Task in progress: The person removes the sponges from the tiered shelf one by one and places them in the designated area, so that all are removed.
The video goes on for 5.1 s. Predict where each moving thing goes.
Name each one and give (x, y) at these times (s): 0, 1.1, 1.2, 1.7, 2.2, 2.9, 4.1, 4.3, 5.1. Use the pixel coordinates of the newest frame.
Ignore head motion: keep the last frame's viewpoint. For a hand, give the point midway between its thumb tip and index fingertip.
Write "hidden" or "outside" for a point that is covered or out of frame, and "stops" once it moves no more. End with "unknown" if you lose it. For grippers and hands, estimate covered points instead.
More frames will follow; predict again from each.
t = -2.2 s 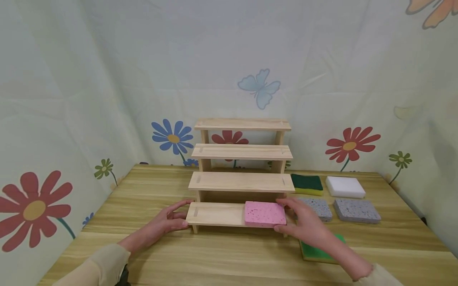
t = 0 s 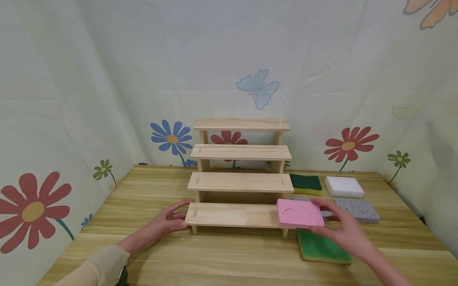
pink sponge: (300, 214) (347, 224) (351, 226) (369, 232) (378, 237) (377, 249) stops
right hand: (303, 210) (348, 219) (352, 221) (370, 227) (380, 232) (377, 243) (379, 248) (379, 248) (379, 243)

